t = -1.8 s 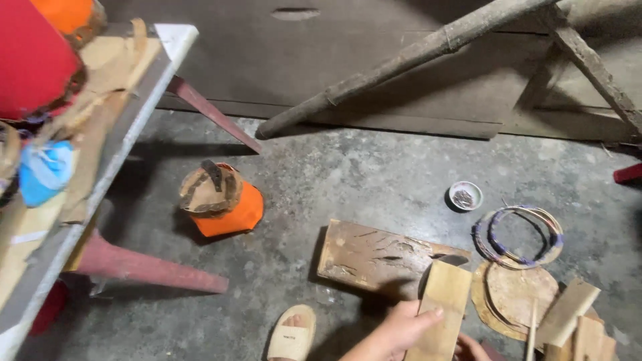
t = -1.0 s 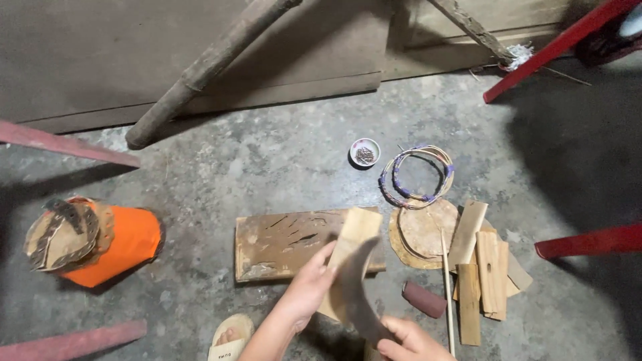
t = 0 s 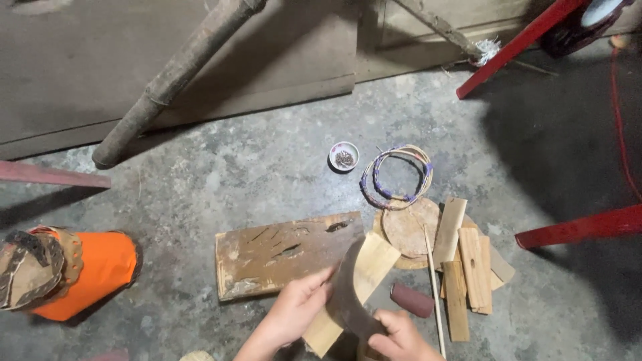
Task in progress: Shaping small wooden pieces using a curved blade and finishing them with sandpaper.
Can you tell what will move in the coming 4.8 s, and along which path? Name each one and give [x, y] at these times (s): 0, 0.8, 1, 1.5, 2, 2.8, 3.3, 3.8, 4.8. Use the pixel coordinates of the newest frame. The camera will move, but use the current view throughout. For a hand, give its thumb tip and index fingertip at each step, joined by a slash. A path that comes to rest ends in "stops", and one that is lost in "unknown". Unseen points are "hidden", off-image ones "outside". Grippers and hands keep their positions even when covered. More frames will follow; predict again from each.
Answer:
flat pale wooden slat: [353, 293] [345, 293] [331, 306] [339, 304] [320, 318] [313, 321] [327, 303] [311, 321] [313, 311]
dark curved blade: [344, 300] [348, 286] [356, 282] [329, 305] [326, 298] [340, 282] [303, 315] [345, 277] [328, 289]
left hand: [332, 284]/[342, 263] [319, 289]/[332, 267] [315, 300]/[331, 280] [318, 296]/[331, 276] [305, 315]/[319, 293] [296, 315]/[312, 296] [310, 298]/[321, 278] [293, 314]/[309, 296] [301, 309]/[316, 289]
right hand: [371, 333]/[376, 335] [371, 326]/[366, 311] [373, 320]/[383, 318] [353, 341]/[346, 329] [355, 339]/[362, 331] [365, 329]/[372, 323] [339, 350]/[345, 344] [367, 320]/[373, 316] [358, 330]/[368, 326]

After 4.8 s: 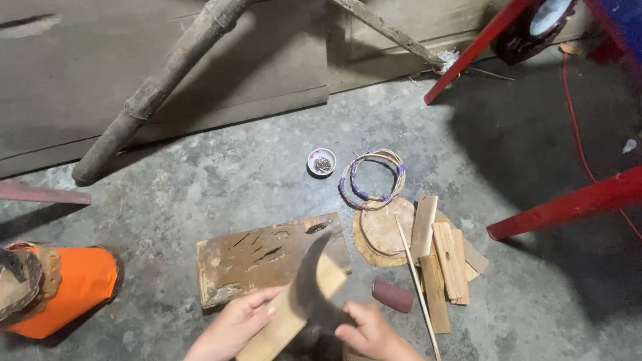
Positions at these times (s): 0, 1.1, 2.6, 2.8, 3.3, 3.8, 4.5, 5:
flat pale wooden slat: [291, 310] [282, 315] [316, 266] [323, 275] [316, 293] [291, 275] [290, 257] [273, 265]
dark curved blade: [307, 291] [309, 288] [292, 318] [303, 306] [315, 290] [364, 246] [387, 252] [294, 264]
left hand: [278, 308]/[293, 289] [269, 309]/[286, 298] [301, 263]/[302, 248] [301, 279]/[308, 263] [296, 286]/[307, 273] [289, 273]/[290, 273] [282, 261]/[285, 250] [275, 274]/[274, 270]
right hand: [337, 327]/[348, 324] [334, 325]/[345, 325] [323, 348]/[335, 345] [331, 338]/[339, 331] [339, 323]/[345, 319] [367, 280]/[379, 260] [400, 299]/[400, 284] [330, 315]/[329, 295]

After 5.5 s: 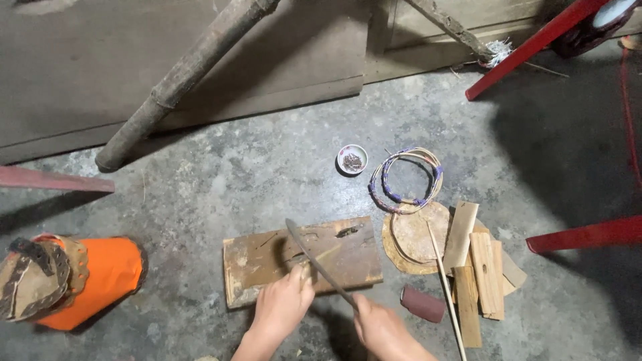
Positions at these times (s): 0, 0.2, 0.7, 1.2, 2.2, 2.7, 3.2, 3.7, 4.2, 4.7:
dark curved blade: [317, 264] [328, 253] [325, 260] [339, 255] [332, 257] [341, 255] [345, 253] [340, 252] [346, 247] [359, 252]
left hand: [305, 285]/[301, 272] [306, 285]/[302, 279] [302, 287]/[300, 287] [303, 287]/[303, 282] [301, 287]/[297, 280] [302, 289]/[299, 285] [302, 290]/[300, 290] [307, 291]/[305, 293] [301, 294]/[297, 297] [277, 274]/[284, 257]
right hand: [356, 317]/[354, 299] [365, 303]/[363, 290] [357, 306]/[359, 295] [374, 303]/[369, 290] [363, 301]/[363, 293] [370, 300]/[371, 290] [378, 295]/[377, 289] [380, 295]/[375, 282] [376, 298]/[378, 292] [401, 299]/[397, 281]

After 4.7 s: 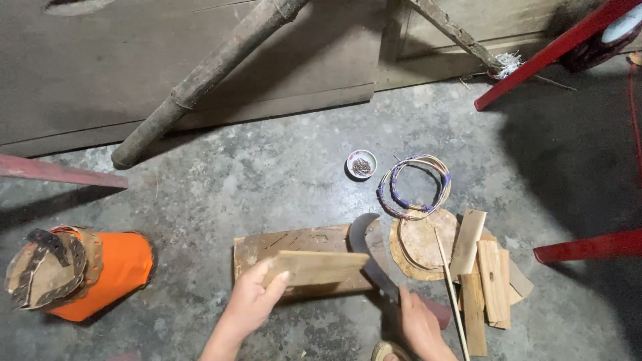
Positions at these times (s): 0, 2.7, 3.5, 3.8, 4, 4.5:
flat pale wooden slat: [316, 269] [377, 299] [316, 250] [318, 251] [319, 249] [320, 256]
dark curved blade: [365, 257] [346, 252] [355, 266] [365, 263] [389, 251] [333, 260]
right hand: [406, 305]/[402, 286] [386, 309]/[374, 291] [387, 319]/[399, 301] [399, 316]/[395, 298] [401, 306]/[400, 283] [374, 324]/[364, 288]

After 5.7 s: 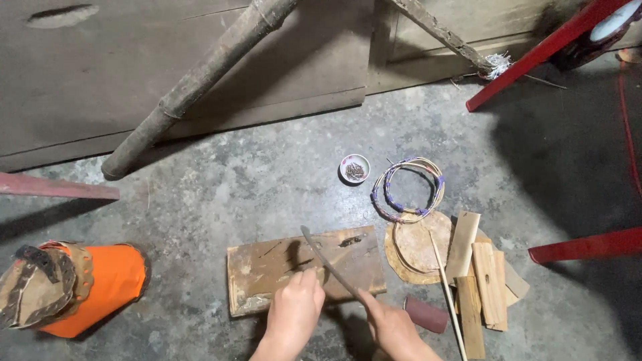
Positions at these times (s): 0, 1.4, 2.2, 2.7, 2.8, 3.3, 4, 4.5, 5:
dark curved blade: [329, 266] [336, 260] [337, 263] [337, 264] [326, 264] [352, 262] [348, 257] [342, 263] [332, 260]
left hand: [316, 285]/[313, 280] [306, 287]/[306, 286] [304, 286]/[303, 289] [303, 286]/[302, 292] [303, 285]/[301, 290] [303, 286]/[304, 286] [315, 291]/[331, 277] [304, 291]/[319, 277] [295, 279]/[309, 268]
right hand: [375, 318]/[362, 289] [370, 309]/[362, 277] [372, 314]/[361, 279] [373, 312]/[361, 279] [367, 317]/[356, 284] [373, 303]/[369, 273] [387, 323]/[377, 290] [381, 316]/[366, 284] [373, 306]/[360, 277]

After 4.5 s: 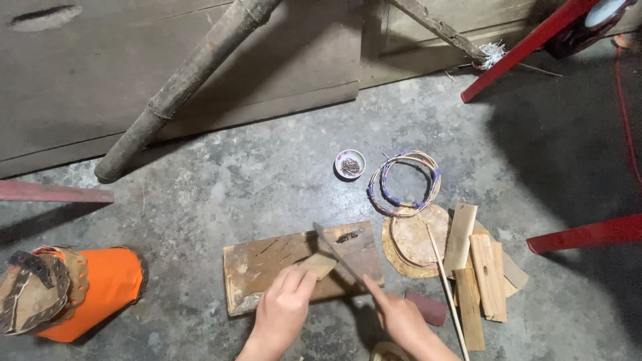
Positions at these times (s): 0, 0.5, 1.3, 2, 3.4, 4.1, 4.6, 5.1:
flat pale wooden slat: [315, 267] [307, 262] [301, 262] [306, 260] [326, 292] [353, 276] [330, 297] [332, 289]
dark curved blade: [340, 258] [330, 254] [324, 259] [321, 258] [383, 253] [320, 316] [352, 270] [341, 280]
left hand: [300, 286]/[315, 272] [291, 275]/[305, 264] [285, 273]/[299, 263] [282, 276]/[296, 267] [309, 309]/[315, 298] [317, 306]/[322, 287] [298, 304]/[310, 293] [300, 302]/[310, 285]
right hand: [380, 309]/[364, 278] [372, 299]/[358, 270] [377, 303]/[359, 274] [375, 301]/[356, 274] [393, 304]/[383, 304] [355, 346]/[363, 349] [375, 321]/[375, 316] [371, 322]/[376, 323]

